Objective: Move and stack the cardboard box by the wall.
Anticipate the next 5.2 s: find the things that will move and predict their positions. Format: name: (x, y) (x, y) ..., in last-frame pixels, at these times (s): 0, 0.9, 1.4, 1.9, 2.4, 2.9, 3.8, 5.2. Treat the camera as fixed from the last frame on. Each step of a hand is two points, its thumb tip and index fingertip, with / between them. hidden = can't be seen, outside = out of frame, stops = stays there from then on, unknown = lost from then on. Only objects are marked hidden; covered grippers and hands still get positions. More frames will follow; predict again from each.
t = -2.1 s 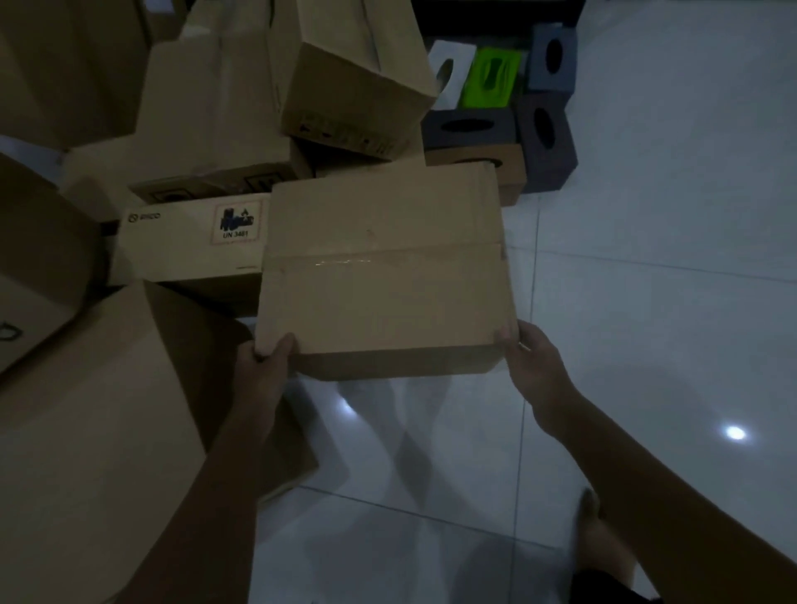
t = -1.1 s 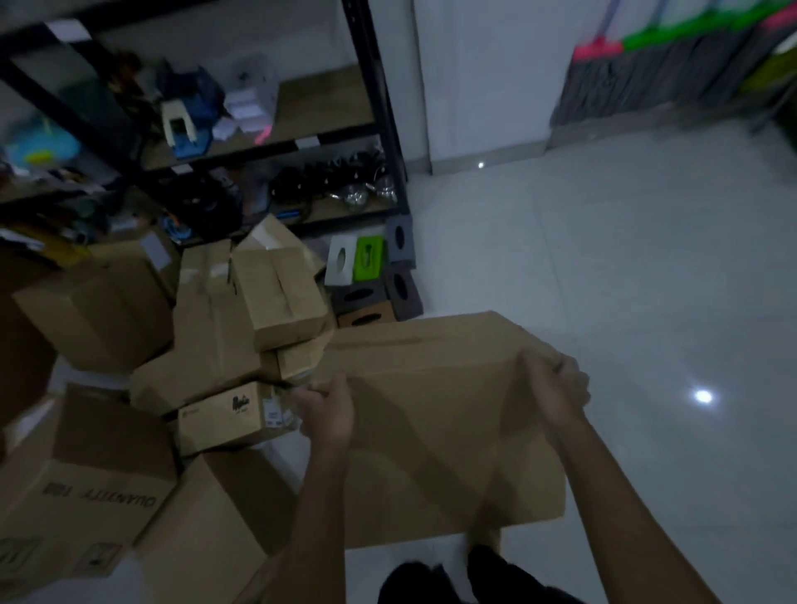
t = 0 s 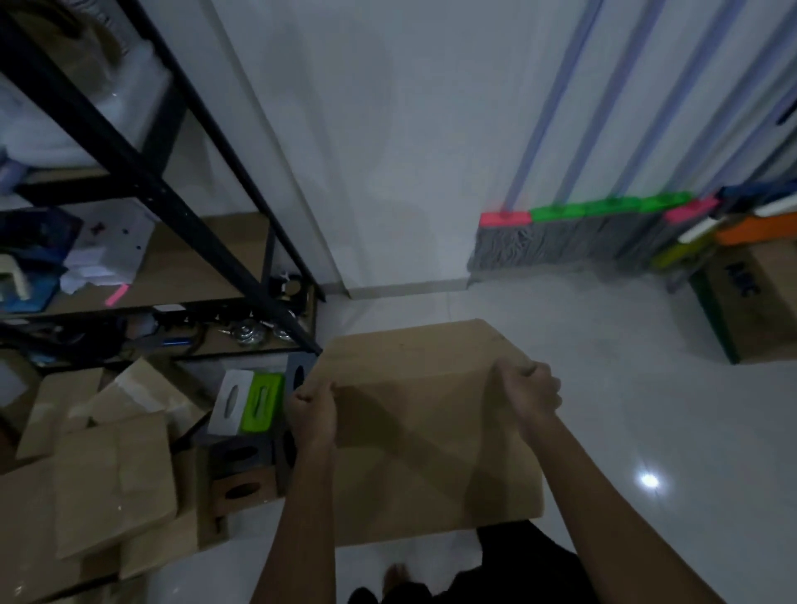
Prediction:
large plain cardboard box: (430, 430) (390, 332) (390, 344) (383, 333) (359, 307) (361, 315) stops
left hand: (324, 379)/(317, 388) (337, 345)/(329, 347) (346, 366)/(331, 351) (375, 356)/(362, 341) (352, 337)/(340, 318) (328, 359)/(317, 337) (167, 597)/(137, 594) outside
right hand: (501, 358)/(527, 367) (430, 325)/(442, 322) (423, 379)/(439, 357) (418, 363)/(405, 347) (380, 343)/(379, 325) (355, 351)/(348, 331) (186, 551)/(179, 524) outside

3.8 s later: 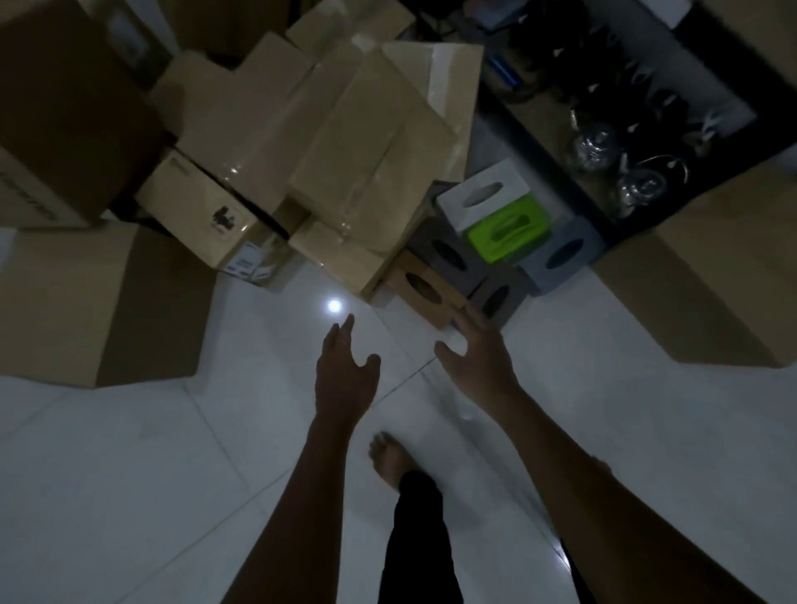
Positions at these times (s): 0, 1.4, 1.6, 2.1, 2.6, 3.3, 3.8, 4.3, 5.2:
cardboard box printed QUANTITY: 100: (62, 118) (62, 118) (62, 118) (81, 114) (87, 110) (117, 111) (167, 246) (561, 562) outside
left hand: (373, 356)/(347, 316) outside outside outside outside outside outside unknown
right hand: (436, 346)/(444, 304) outside outside outside outside outside/(7, 19) outside/(86, 126) unknown

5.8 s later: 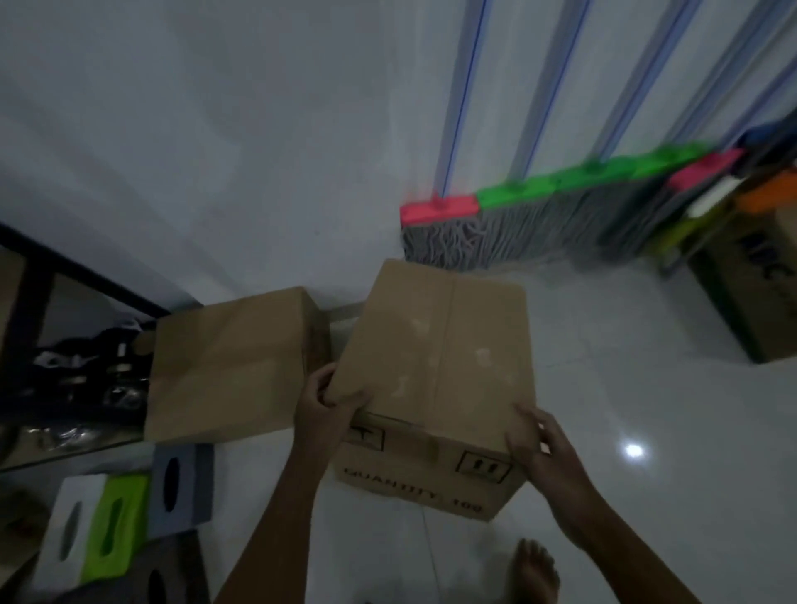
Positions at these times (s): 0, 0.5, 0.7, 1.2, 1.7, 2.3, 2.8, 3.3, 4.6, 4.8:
cardboard box printed QUANTITY: 100: (433, 386) (419, 372) (418, 380) (419, 404) (427, 414) (404, 399) (388, 383) (404, 402) stops
left hand: (367, 391)/(339, 366) (362, 395)/(345, 375) (361, 391)/(345, 373) (484, 433)/(461, 388) (437, 463)/(453, 414) (391, 420)/(388, 389) (371, 390)/(367, 364) (301, 430)/(289, 402) outside outside
right hand: (510, 432)/(515, 406) (452, 446)/(465, 416) (456, 434)/(466, 416) (454, 397)/(446, 366) (438, 371)/(432, 356) (420, 419)/(405, 353) (395, 392)/(383, 352) (330, 425)/(320, 382) outside outside

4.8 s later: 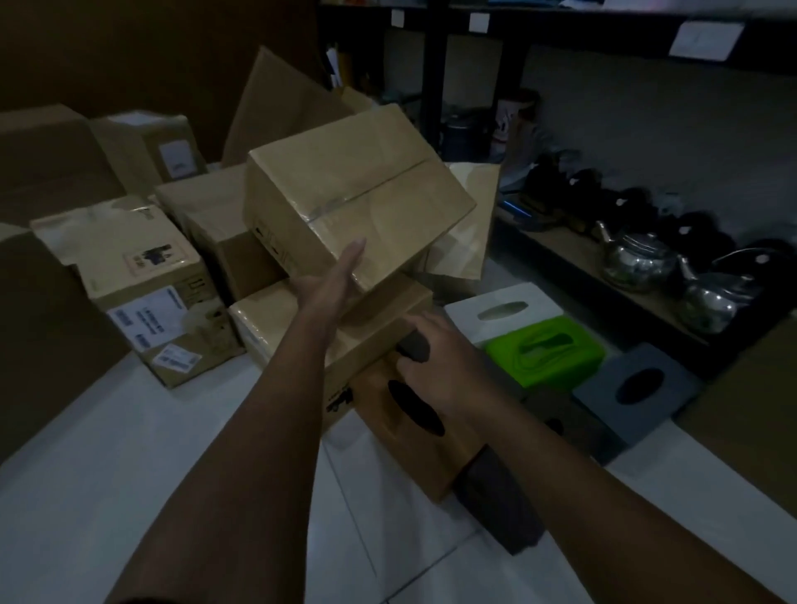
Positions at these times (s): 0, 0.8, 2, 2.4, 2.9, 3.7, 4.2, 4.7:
small PICO box with torn white patch: (357, 199) (438, 247) outside hidden hidden hidden hidden hidden
left hand: (362, 239)/(310, 275) (390, 352)/(347, 287) unknown
right hand: (400, 355)/(400, 311) (432, 205)/(486, 258) unknown

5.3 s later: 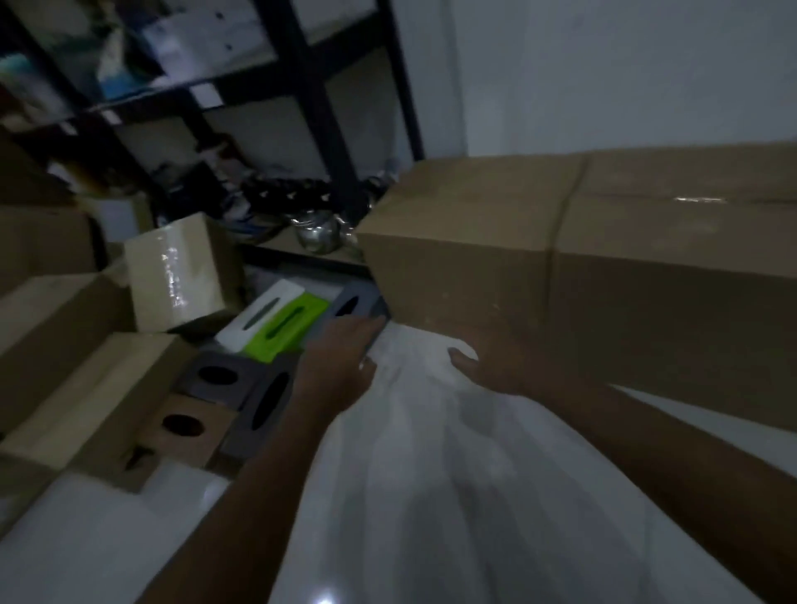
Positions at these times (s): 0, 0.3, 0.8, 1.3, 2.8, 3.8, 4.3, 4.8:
small taped box with barcode labels: (100, 405) (100, 405) (100, 405) (87, 415) (30, 509) outside outside outside
left hand: (366, 359)/(372, 323) (201, 391)/(206, 354) (69, 496)/(42, 471) (66, 474)/(62, 451) outside outside outside outside
right hand: (449, 351)/(435, 321) (274, 354)/(263, 322) (147, 461)/(157, 432) (132, 480)/(136, 460) (34, 549)/(80, 493) (18, 583)/(41, 548) outside outside/(37, 545)

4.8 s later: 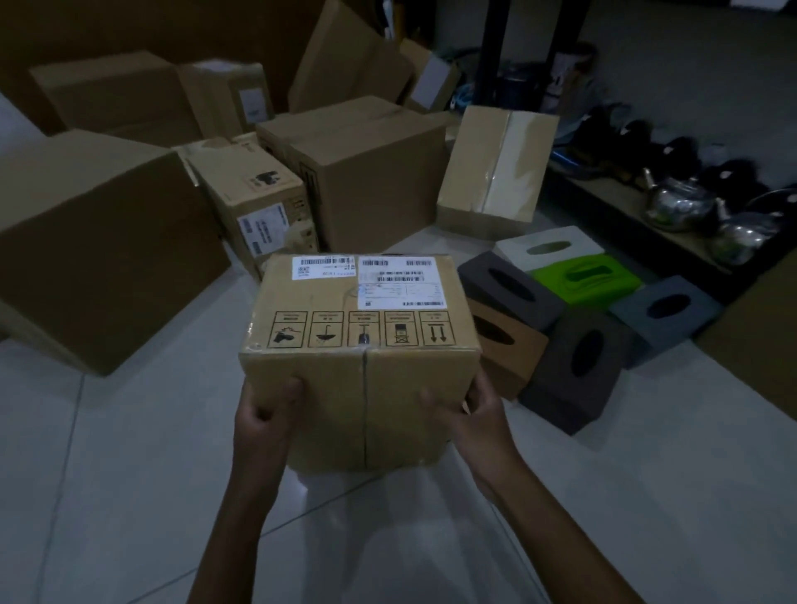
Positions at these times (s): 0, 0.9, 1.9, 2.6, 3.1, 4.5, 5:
small taped box with barcode labels: (361, 359) outside hidden hidden hidden hidden hidden
left hand: (301, 386)/(282, 351) outside unknown
right hand: (417, 392)/(443, 349) outside unknown

